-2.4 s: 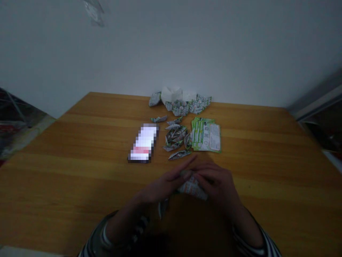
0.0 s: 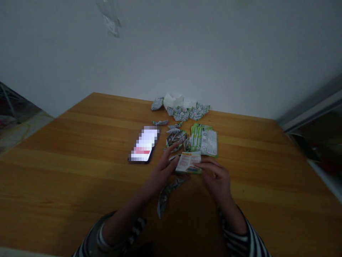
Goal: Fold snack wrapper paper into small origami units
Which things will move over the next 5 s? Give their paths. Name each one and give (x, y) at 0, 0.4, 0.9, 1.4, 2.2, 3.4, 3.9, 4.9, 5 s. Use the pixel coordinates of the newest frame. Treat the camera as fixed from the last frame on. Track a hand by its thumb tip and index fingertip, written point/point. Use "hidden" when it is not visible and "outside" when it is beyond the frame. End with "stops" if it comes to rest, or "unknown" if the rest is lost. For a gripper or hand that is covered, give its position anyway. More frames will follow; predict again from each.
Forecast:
printed snack wrapper paper: (189, 163) (191, 158) (190, 161) (191, 161) (194, 179) (179, 168) (183, 186) (185, 174) (185, 174)
left hand: (182, 157)/(181, 145) (183, 167)/(187, 163) (184, 160)/(183, 164) (184, 160)/(184, 157) (192, 167)/(193, 171) (176, 156)/(175, 166) (186, 169)/(184, 174) (186, 166)/(186, 170) (186, 166)/(186, 169)
right hand: (200, 169)/(194, 166) (197, 170)/(196, 171) (194, 170)/(195, 178) (194, 168)/(198, 177) (198, 168)/(200, 178) (191, 174)/(187, 167) (191, 183)/(189, 183) (191, 170)/(189, 175) (192, 169)/(190, 175)

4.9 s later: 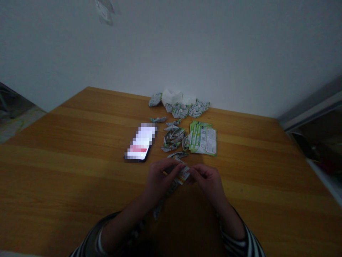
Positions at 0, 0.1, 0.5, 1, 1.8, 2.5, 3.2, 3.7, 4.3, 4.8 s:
printed snack wrapper paper: (182, 173) (182, 174) (183, 175) (183, 175) (184, 175) (186, 174) (189, 160) (190, 162) (193, 161) (194, 163)
left hand: (184, 165)/(183, 169) (183, 165)/(183, 168) (183, 164)/(183, 169) (183, 163)/(185, 158) (187, 173)/(186, 165) (186, 175)/(188, 167) (184, 167)/(189, 153) (187, 173)/(190, 164) (184, 165)/(184, 165) (182, 164)/(182, 161)
right hand: (189, 169)/(187, 175) (189, 169)/(187, 175) (190, 169)/(188, 178) (192, 169)/(191, 178) (190, 168)/(193, 175) (188, 166)/(188, 173) (191, 173)/(184, 162) (196, 168)/(194, 169) (193, 169)/(196, 174) (191, 171)/(194, 176)

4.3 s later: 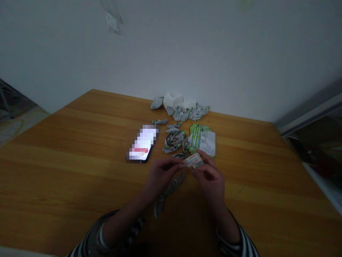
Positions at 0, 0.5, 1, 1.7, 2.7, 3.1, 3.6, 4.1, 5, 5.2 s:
printed snack wrapper paper: (193, 161) (194, 164) (193, 164) (191, 165) (191, 167) (187, 165) (187, 168) (184, 173) (185, 168) (191, 168)
left hand: (185, 166)/(184, 165) (183, 164)/(183, 162) (185, 163)/(186, 162) (183, 163)/(184, 169) (188, 168)/(184, 173) (185, 164)/(181, 162) (184, 165)/(183, 162) (180, 156)/(188, 164) (186, 171)/(186, 160) (188, 176)/(187, 161)
right hand: (193, 170)/(196, 174) (192, 171)/(195, 176) (192, 169)/(193, 173) (192, 168)/(193, 174) (188, 169)/(189, 178) (196, 166)/(195, 166) (195, 165)/(196, 166) (192, 174)/(190, 174) (192, 166)/(192, 176) (197, 163)/(198, 176)

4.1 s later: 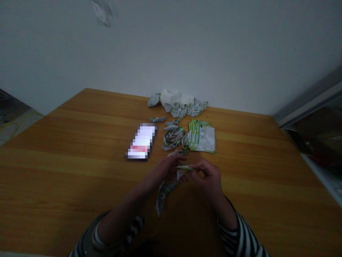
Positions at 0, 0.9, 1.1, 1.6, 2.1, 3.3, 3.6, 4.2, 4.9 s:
printed snack wrapper paper: (184, 169) (185, 164) (191, 164) (189, 166) (188, 167) (183, 161) (184, 159) (185, 168) (188, 161)
left hand: (179, 153)/(188, 160) (186, 168)/(186, 156) (188, 172)/(186, 158) (182, 168)/(189, 159) (183, 168)/(189, 163) (185, 161)/(190, 150) (184, 163)/(189, 149) (182, 160)/(185, 150) (186, 171)/(187, 153)
right hand: (192, 171)/(190, 170) (192, 162)/(193, 173) (197, 159)/(199, 171) (197, 160)/(192, 162) (193, 171)/(191, 168) (190, 163)/(185, 154) (184, 165)/(183, 155) (190, 166)/(186, 160) (194, 172)/(192, 154)

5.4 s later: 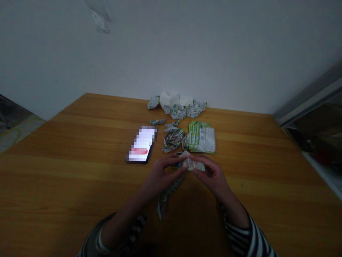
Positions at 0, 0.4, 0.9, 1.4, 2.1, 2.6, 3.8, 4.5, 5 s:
printed snack wrapper paper: (191, 163) (190, 163) (187, 162) (187, 163) (188, 160) (187, 161) (189, 166) (189, 176) (190, 179)
right hand: (193, 170)/(190, 157) (189, 175)/(188, 159) (192, 165)/(193, 163) (197, 163)/(193, 158) (191, 168)/(192, 157) (193, 167)/(192, 160) (195, 166)/(188, 165) (195, 164)/(193, 165) (189, 169)/(184, 157)

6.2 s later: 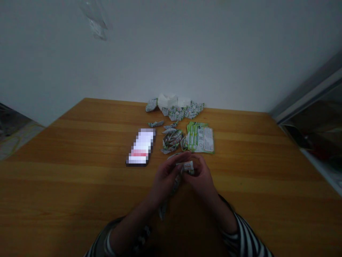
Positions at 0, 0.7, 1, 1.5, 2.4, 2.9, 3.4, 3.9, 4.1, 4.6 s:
printed snack wrapper paper: (186, 168) (193, 171) (183, 167) (188, 166) (187, 165) (189, 165) (186, 167) (189, 167) (190, 165) (189, 162)
left hand: (184, 164)/(189, 154) (189, 172)/(191, 157) (180, 169)/(184, 152) (183, 170)/(190, 154) (183, 164)/(185, 166) (186, 168)/(189, 159) (184, 169)/(187, 161) (185, 172)/(189, 164) (185, 169)/(189, 162) (184, 163)/(183, 155)
right hand: (181, 171)/(189, 157) (202, 169)/(192, 167) (191, 169)/(184, 164) (185, 166)/(184, 173) (188, 167)/(187, 167) (191, 168)/(189, 160) (190, 172)/(187, 162) (194, 169)/(191, 168) (194, 166)/(192, 166) (191, 162)/(193, 156)

